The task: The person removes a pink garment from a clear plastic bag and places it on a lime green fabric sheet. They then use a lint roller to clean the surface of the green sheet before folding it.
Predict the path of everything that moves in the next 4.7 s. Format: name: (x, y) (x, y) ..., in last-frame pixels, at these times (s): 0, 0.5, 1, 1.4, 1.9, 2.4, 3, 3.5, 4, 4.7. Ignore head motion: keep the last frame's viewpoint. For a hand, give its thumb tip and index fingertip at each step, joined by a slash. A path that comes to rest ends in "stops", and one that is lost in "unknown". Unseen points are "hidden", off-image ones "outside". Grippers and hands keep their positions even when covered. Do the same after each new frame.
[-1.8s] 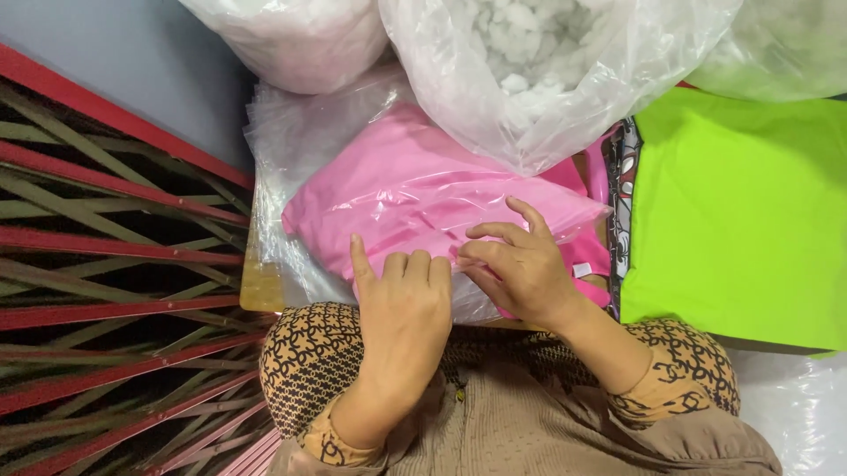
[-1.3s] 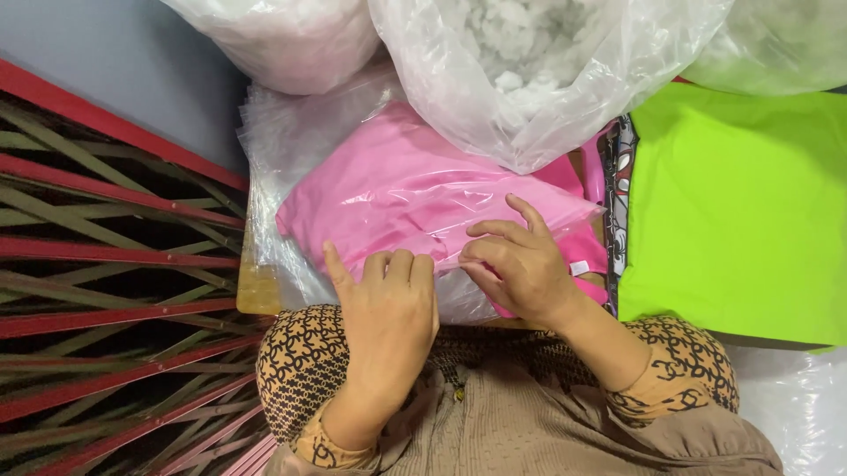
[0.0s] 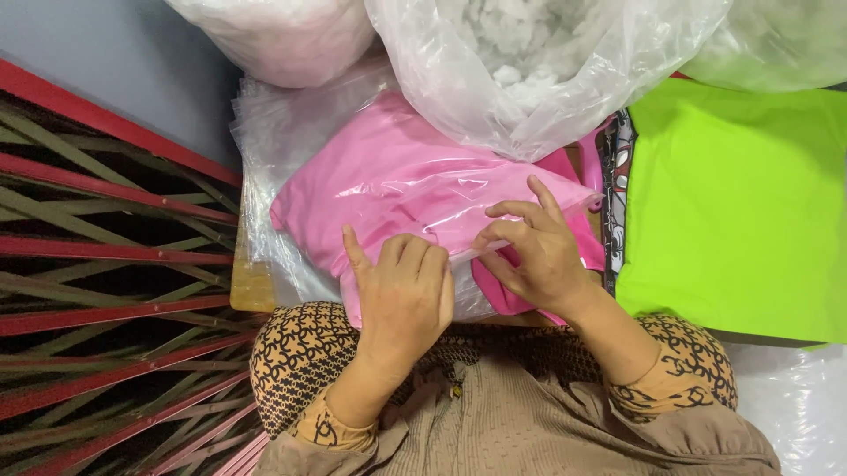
pink cushion in clear plastic bag: (394, 194) (387, 196) (375, 203) (368, 209) (361, 212) (359, 214) (355, 215) stops
left hand: (442, 258)/(439, 259) (437, 252)/(437, 254) (427, 249)/(439, 247) (438, 248)/(448, 248) (451, 245)/(459, 246) (456, 245)/(460, 250) (458, 243)/(459, 247) (458, 244)/(457, 243) (465, 245)/(463, 247) (475, 249)/(467, 244)
right hand: (475, 244)/(480, 235) (474, 240)/(478, 236) (464, 245)/(466, 242) (472, 244)/(472, 241) (475, 244)/(476, 239) (483, 239)/(486, 230) (500, 239)/(512, 224) (508, 236)/(523, 221) (511, 233)/(519, 222) (498, 238)/(504, 242)

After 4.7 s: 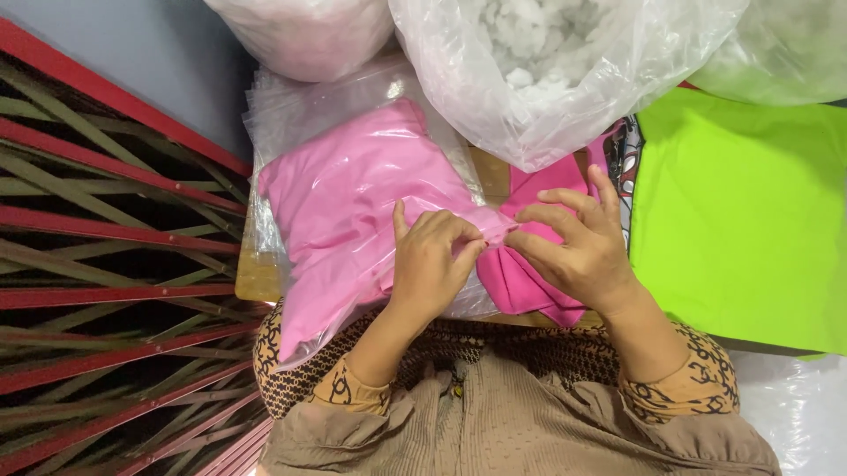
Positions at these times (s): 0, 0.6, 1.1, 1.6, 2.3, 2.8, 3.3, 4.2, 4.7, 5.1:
pink cushion in clear plastic bag: (361, 205) (361, 204) (364, 201) (365, 201) (363, 205) (361, 205) (360, 204) (376, 201) (397, 193) (401, 190)
left hand: (483, 245)/(475, 239) (482, 250)/(483, 239) (480, 241)/(477, 241) (481, 242)/(479, 245) (481, 239)/(479, 245) (480, 237)/(478, 243) (486, 240)/(486, 242) (484, 240)/(482, 241) (468, 234)/(467, 240) (466, 233)/(466, 239)
right hand: (507, 233)/(512, 237) (506, 226)/(519, 229) (517, 231)/(516, 229) (506, 237)/(507, 230) (508, 229)/(515, 223) (506, 232)/(516, 222) (503, 237)/(511, 223) (504, 231)/(509, 224) (518, 211)/(522, 207) (509, 215)/(511, 212)

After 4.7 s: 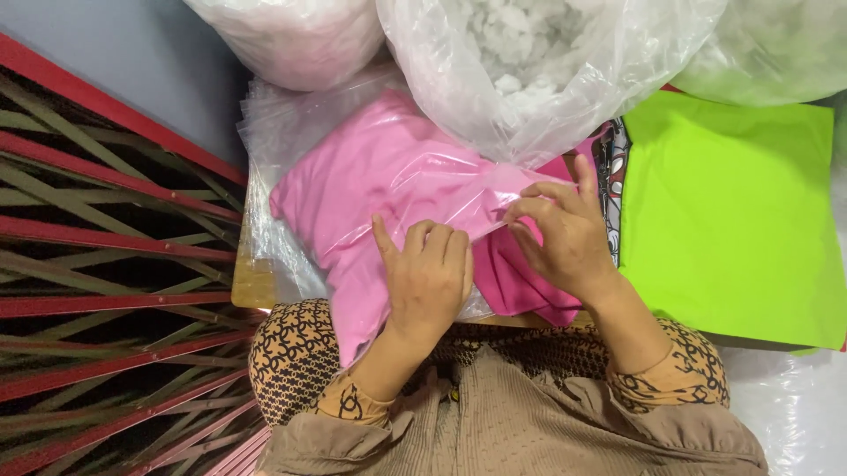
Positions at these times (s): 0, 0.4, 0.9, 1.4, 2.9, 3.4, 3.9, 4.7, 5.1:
pink cushion in clear plastic bag: (390, 198) (394, 196) (412, 181) (431, 198) (441, 216) (433, 211) (440, 203) (399, 192) (386, 217)
left hand: (461, 237)/(460, 243) (459, 236)/(459, 242) (435, 273)/(435, 276) (448, 296)/(446, 288) (470, 315)/(463, 317) (463, 316)/(461, 318) (454, 333)/(448, 334) (347, 330)/(352, 337) (428, 379)/(422, 367)
right hand: (510, 214)/(513, 210) (501, 218)/(503, 215) (526, 188)/(520, 180) (497, 220)/(503, 219) (495, 317)/(490, 313) (470, 313)/(470, 313) (472, 312)/(471, 304) (551, 180)/(551, 182) (754, 127)/(750, 126)

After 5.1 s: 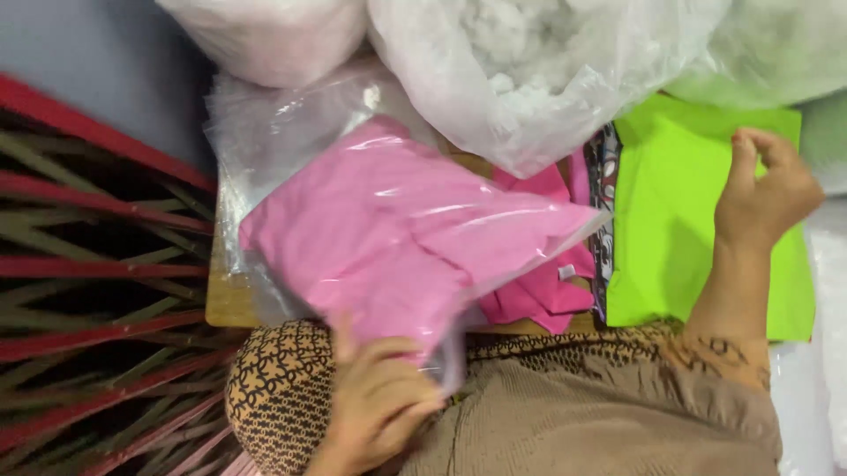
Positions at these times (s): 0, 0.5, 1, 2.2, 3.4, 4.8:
pink cushion in clear plastic bag: (390, 231) (413, 258) (498, 238) (503, 247) outside outside
left hand: (444, 405)/(437, 393) (320, 249)/(267, 250) (307, 239)/(297, 239) (482, 236)/(457, 197) outside outside
right hand: (747, 135)/(743, 133) (442, 160)/(448, 151) (611, 254)/(616, 217) (501, 232)/(530, 195) outside (796, 399)/outside

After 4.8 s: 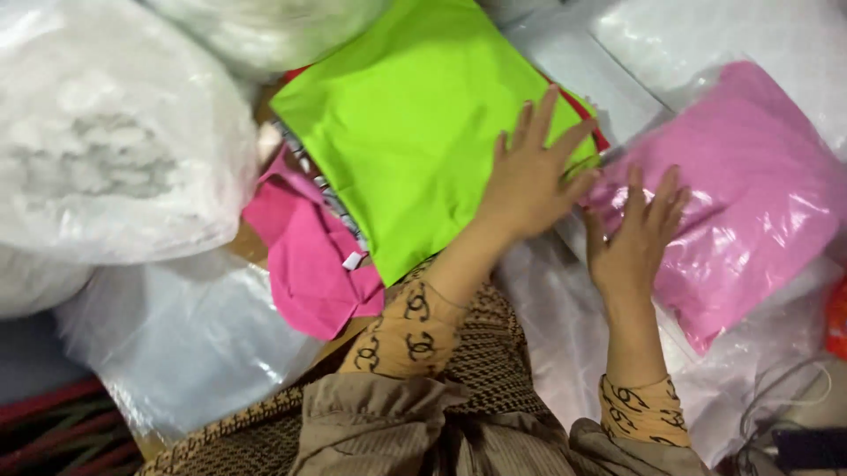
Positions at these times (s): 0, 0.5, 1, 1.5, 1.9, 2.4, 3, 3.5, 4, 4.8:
pink cushion in clear plastic bag: (728, 198) (659, 215) stops
lime green fabric cover: (423, 126) (414, 119) (387, 112) (152, 316) outside (186, 340) (176, 357) (191, 348) stops
hot pink cloth with white tag: (311, 251) (311, 251) (311, 251) (311, 251) (311, 251) (311, 251) (311, 251) (311, 251) (322, 237) (271, 225)
left hand: (597, 176)/(595, 123) (445, 254)/(429, 206) (378, 194)/(383, 164) outside outside (237, 415)/(253, 402) (256, 398)/(248, 387) (270, 368)/(251, 343) (287, 226)/(282, 212) (223, 253)/(192, 206)
right hand: (586, 209)/(635, 164) (488, 211)/(465, 189) (562, 137)/(513, 123) (309, 47)/(246, 42) (73, 204)/(3, 208) (336, 298)/(320, 309) (303, 303)/(300, 283) (339, 222)/(339, 203) (331, 224)/(321, 193) (295, 254)/(300, 237)

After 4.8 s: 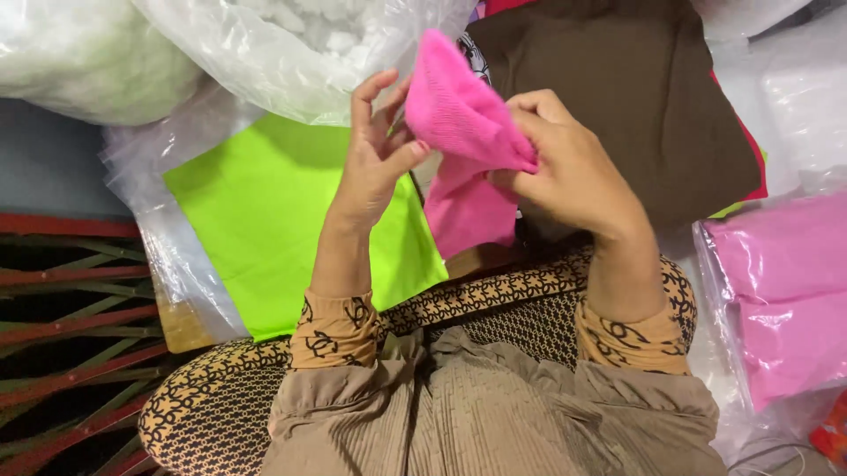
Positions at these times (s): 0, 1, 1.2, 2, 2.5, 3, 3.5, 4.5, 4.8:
lime green fabric cover: (298, 225) (298, 225) (298, 225) (298, 225) (298, 225) (356, 209) (366, 208) (355, 207) (358, 204)
hot pink cloth with white tag: (466, 139) (399, 185) (353, 214) (210, 231) (240, 229) (240, 229) (248, 224) (193, 239) (193, 239)
pink lint roller: (457, 100) (457, 100) (457, 100) (457, 100) (457, 100) (461, 95) (427, 147) (427, 147) (444, 146)
left hand: (434, 145)/(401, 82) (278, 213)/(241, 182) (218, 263)/(194, 231) (251, 327)/(241, 321) (326, 208)/(298, 190) (444, 159)/(421, 132) (300, 173)/(274, 155) (305, 170)/(266, 154) (338, 172)/(306, 155)
right hand: (494, 179)/(512, 164) (527, 137)/(476, 101) (403, 220)/(392, 146) (189, 167)/(185, 161) (405, 154)/(398, 144) (474, 132)/(486, 93) (392, 198)/(388, 164) (373, 155)/(386, 141) (466, 186)/(478, 144)

